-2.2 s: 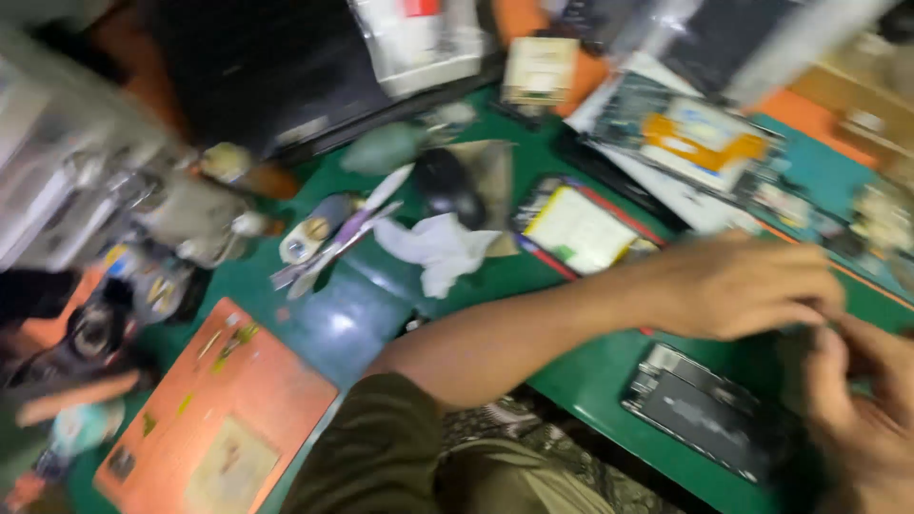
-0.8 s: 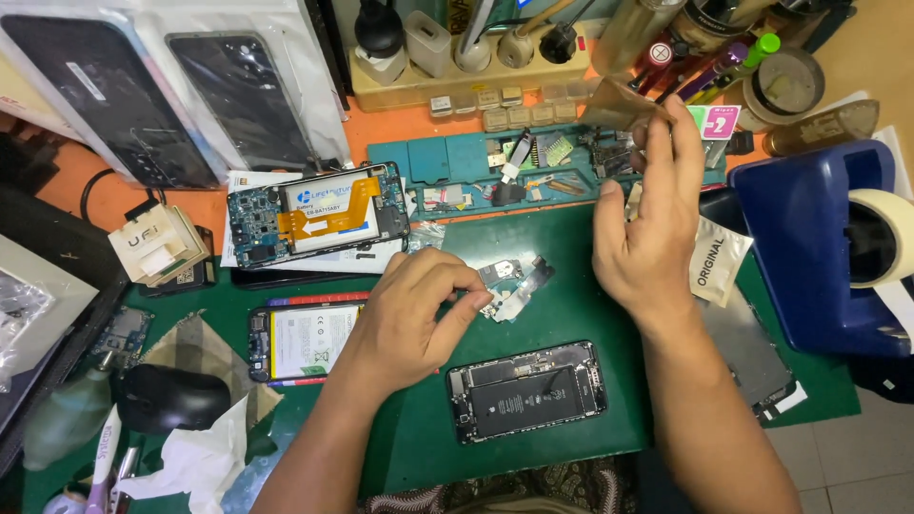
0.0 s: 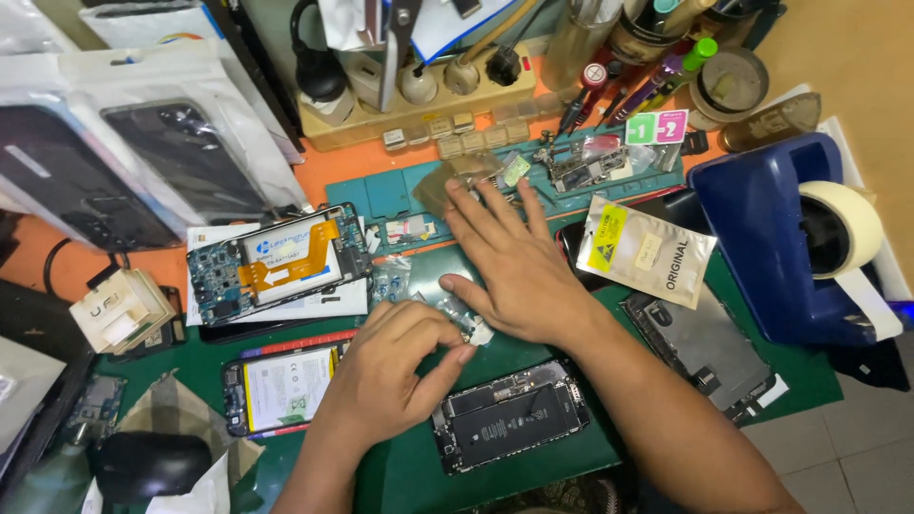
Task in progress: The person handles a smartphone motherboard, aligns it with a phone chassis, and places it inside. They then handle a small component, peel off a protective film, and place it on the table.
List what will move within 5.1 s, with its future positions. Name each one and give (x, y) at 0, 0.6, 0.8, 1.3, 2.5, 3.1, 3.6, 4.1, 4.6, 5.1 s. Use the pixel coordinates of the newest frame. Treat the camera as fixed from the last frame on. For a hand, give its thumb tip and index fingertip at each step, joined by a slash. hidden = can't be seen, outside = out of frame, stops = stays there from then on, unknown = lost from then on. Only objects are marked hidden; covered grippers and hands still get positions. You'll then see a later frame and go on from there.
phone screen assembly with metal backplate: (703, 350) (703, 350) (703, 350) (703, 350) (692, 347) (714, 392) (623, 250) (630, 245) stops
green and pink wipe packet: (656, 127) (656, 127) (656, 127) (656, 127) (656, 127) (656, 127) (656, 127) (659, 131) (644, 136) (638, 144)
left hand: (469, 350)/(457, 352) (469, 346)/(455, 351) (471, 347)/(459, 348) (465, 347)/(452, 347) (452, 337)/(438, 343) (452, 346)/(440, 348) (448, 346)/(436, 348) (443, 338)/(434, 340) (447, 335)/(435, 335) (451, 340)/(439, 339)
right hand: (444, 281)/(443, 209) (459, 264)/(468, 232) (449, 271)/(455, 200) (462, 300)/(470, 296) (677, 393)/(726, 317) (729, 459)/(744, 391) (656, 300)/(630, 231) (687, 134)/(689, 133) (679, 139)/(672, 111) (593, 177)/(606, 162)

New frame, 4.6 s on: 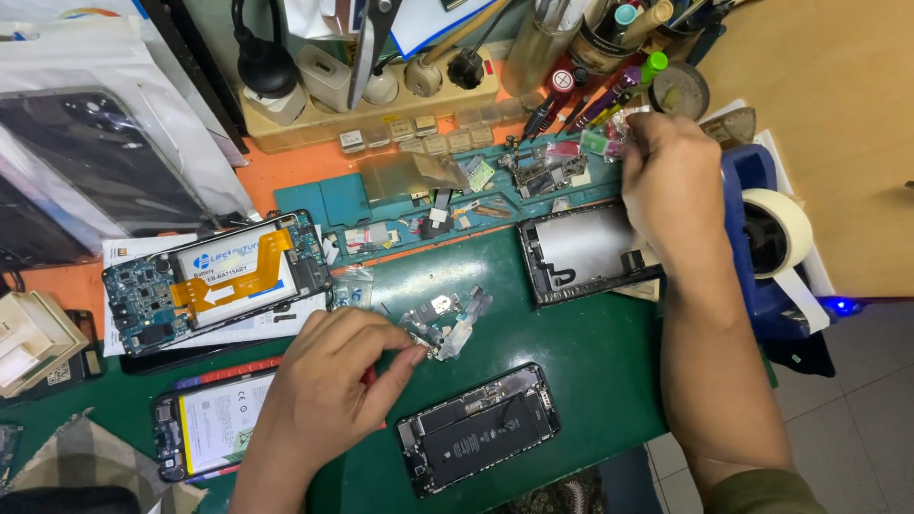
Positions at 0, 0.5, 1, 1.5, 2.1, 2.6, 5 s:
green and pink wipe packet: (604, 144) (600, 152) (596, 161) (596, 161) hidden hidden hidden
smartphone motherboard: (547, 174) (543, 178) (592, 128) (580, 139) (561, 155) (576, 153) hidden
left hand: (420, 353)/(407, 353) (425, 358)/(411, 357) (426, 356)/(412, 353) (423, 353)/(414, 345) (383, 328)/(389, 322) (426, 381)/(402, 381) outside
right hand: (636, 148)/(629, 121) (556, 184)/(567, 170) (605, 131)/(612, 125) (600, 144)/(602, 136) (587, 158)/(583, 132) (594, 160)/(597, 143) unknown

